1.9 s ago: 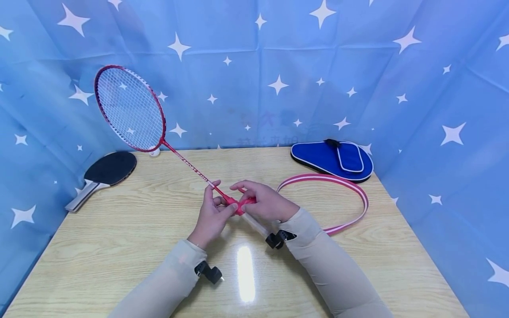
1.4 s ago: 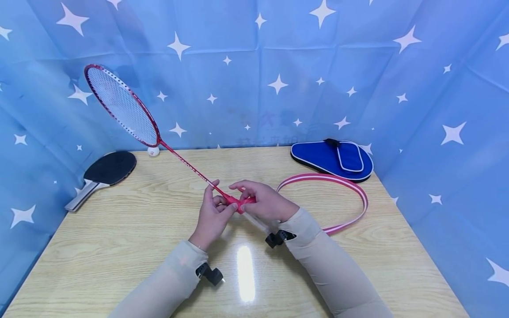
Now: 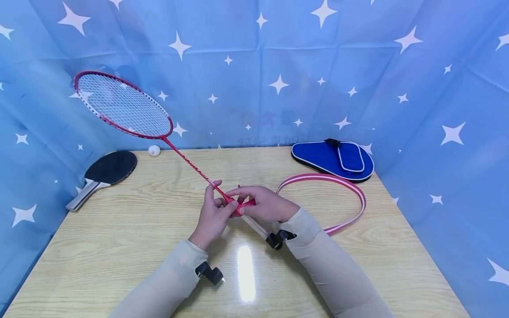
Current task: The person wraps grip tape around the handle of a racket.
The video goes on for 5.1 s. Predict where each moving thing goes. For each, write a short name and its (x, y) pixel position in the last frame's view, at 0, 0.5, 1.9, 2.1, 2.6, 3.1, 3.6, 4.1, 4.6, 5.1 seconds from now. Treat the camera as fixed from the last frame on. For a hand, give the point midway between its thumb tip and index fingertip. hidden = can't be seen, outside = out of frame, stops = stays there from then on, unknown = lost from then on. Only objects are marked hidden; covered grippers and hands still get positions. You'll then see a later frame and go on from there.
red badminton racket: (168, 142) (169, 140) (163, 144) (162, 144) (160, 145) (164, 143) (162, 145) (159, 149) stops

